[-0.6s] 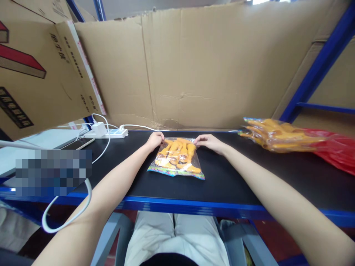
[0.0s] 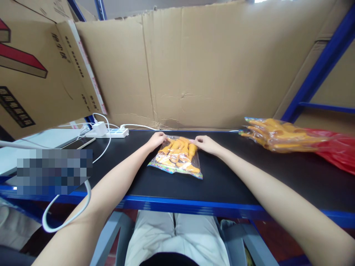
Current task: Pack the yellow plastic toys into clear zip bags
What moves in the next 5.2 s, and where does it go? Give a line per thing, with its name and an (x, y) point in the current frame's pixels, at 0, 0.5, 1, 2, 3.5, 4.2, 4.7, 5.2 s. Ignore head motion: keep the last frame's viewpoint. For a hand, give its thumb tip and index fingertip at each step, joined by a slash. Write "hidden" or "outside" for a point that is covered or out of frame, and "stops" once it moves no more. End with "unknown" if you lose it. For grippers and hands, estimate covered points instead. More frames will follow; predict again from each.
clear bag with colorful header: (177, 157) (176, 158) (178, 162) (222, 115) hidden (277, 122) stops
left hand: (167, 138)/(167, 140) (171, 140)/(168, 138) (175, 140)/(174, 138) (159, 134)/(159, 131) (165, 141)/(168, 135) (116, 137)/(103, 126) (115, 134)/(102, 126) (148, 126)/(147, 118)
right hand: (191, 141)/(198, 147) (190, 145)/(200, 148) (190, 141)/(197, 145) (234, 110)/(230, 111) unknown

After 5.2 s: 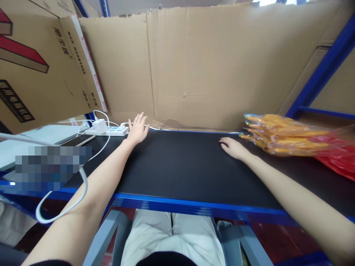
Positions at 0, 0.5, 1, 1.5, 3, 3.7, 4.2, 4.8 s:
clear bag with colorful header: (277, 126) (277, 126) (283, 124) (265, 122) (182, 141) (185, 136) stops
left hand: (148, 125)/(148, 116) (153, 138)/(154, 135) (154, 139)/(154, 136) (154, 138)/(154, 136) (168, 138)/(171, 125) (172, 137)/(169, 137) (174, 137)/(172, 136) (172, 136)/(175, 133)
right hand: (222, 144)/(219, 142) (225, 142)/(222, 139) (251, 126)/(255, 118) (264, 117)/(272, 116) (187, 140)/(181, 134) (189, 142)/(186, 131) (194, 133)/(190, 127) (197, 131)/(193, 130)

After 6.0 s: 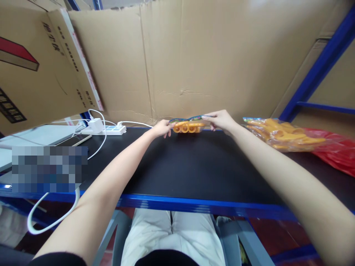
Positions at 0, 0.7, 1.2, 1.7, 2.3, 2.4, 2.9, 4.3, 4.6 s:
clear bag with colorful header: (187, 125) (188, 117) (186, 122) (188, 118) (193, 109) (192, 107) (176, 110) (182, 129) (189, 120)
bunch of yellow plastic toys: hidden (188, 123) (187, 125) (188, 123) (198, 131) stops
left hand: (177, 123)/(175, 130) (176, 108)/(177, 109) (176, 119)/(177, 123) (178, 116)/(180, 119) (176, 99)/(179, 102) (173, 95)/(177, 99) (156, 101)/(160, 103) (164, 121)/(157, 110) (187, 147)/(189, 125)
right hand: (201, 117)/(201, 119) (203, 104)/(207, 106) (193, 116)/(195, 118) (201, 105)/(203, 111) (207, 84)/(204, 89) (207, 81)/(203, 86) (203, 97)/(193, 106) (200, 121)/(196, 121) (208, 117)/(203, 117)

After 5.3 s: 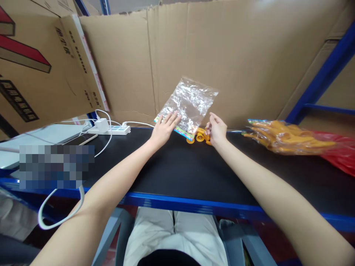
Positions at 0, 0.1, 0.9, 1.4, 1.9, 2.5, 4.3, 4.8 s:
clear bag with colorful header: (187, 108) (178, 103) (129, 120) (128, 121) (124, 124) stops
clear bag with colorful header: (283, 132) (283, 132) (283, 132) (283, 132) (283, 132) (283, 132) hidden (246, 104)
bunch of yellow plastic toys: (200, 136) (200, 136) (200, 136) (200, 136) (200, 136) (208, 134) stops
left hand: (168, 128)/(181, 117) (162, 124)/(173, 114) (127, 137)/(129, 129) (142, 135)/(134, 127) (140, 135)/(140, 133) (143, 135)/(143, 134) (148, 135)/(150, 132) (149, 135)/(151, 132)
right hand: (211, 115)/(209, 113) (210, 116)/(208, 114) (183, 146)/(180, 145) (183, 146)/(179, 145) (183, 146)/(179, 145) (191, 142)/(192, 140) unknown

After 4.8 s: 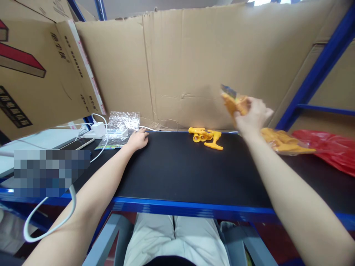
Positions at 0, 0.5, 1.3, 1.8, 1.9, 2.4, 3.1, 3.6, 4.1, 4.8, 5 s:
clear bag with colorful header: (241, 106) (181, 142) (180, 137) (180, 136) (179, 136) (178, 134) (177, 131) (179, 130) (182, 129) (181, 129) (179, 128)
bunch of yellow plastic toys: hidden hidden hidden hidden hidden hidden (177, 132) (178, 134) (181, 134) (184, 135) (183, 138)
left hand: (147, 138)/(149, 135) (156, 142)/(160, 132) (156, 140)/(167, 129) (158, 138)/(162, 135) (160, 136)/(160, 136) (168, 135)/(167, 131) (165, 125)/(165, 124) (167, 128)/(169, 129) (167, 131)/(169, 129) (168, 128)/(169, 123) (166, 126)/(168, 122)
right hand: (237, 111)/(244, 102) (190, 145)/(182, 140) (192, 140)/(192, 135) (187, 143)/(187, 130) (186, 141)/(186, 130) (191, 130)/(186, 129) (190, 126)/(193, 126) (192, 123)/(195, 125) (194, 120)/(195, 121) (195, 121)/(192, 123) (200, 117)/(194, 117)

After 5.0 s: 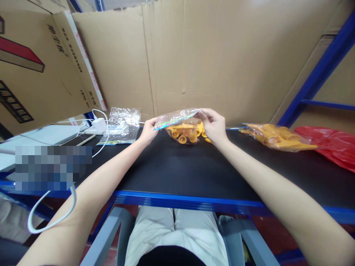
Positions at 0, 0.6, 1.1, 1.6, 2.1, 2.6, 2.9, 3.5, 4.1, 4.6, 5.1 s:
clear bag with colorful header: (179, 123) (178, 109) (173, 128) (178, 134) (178, 141) (182, 146) (184, 136) (180, 131) (181, 130) (194, 103) (187, 105)
left hand: (167, 122)/(168, 118) (150, 106)/(160, 108) (157, 117)/(161, 119) (165, 119)/(168, 127) (162, 121)/(162, 126) (157, 115)/(161, 124) (168, 122)/(169, 130) (162, 120)/(162, 127) (162, 118)/(159, 127) (162, 116)/(172, 125) (170, 128)/(173, 133)
right hand: (201, 112)/(194, 112) (202, 115)/(190, 121) (191, 123)/(190, 117) (193, 123)/(193, 124) (192, 128)/(198, 126) (191, 126)/(195, 127) (197, 120)/(202, 123) (197, 118)/(203, 122) (201, 115)/(207, 121) (205, 115)/(210, 119) (207, 114)/(209, 120)

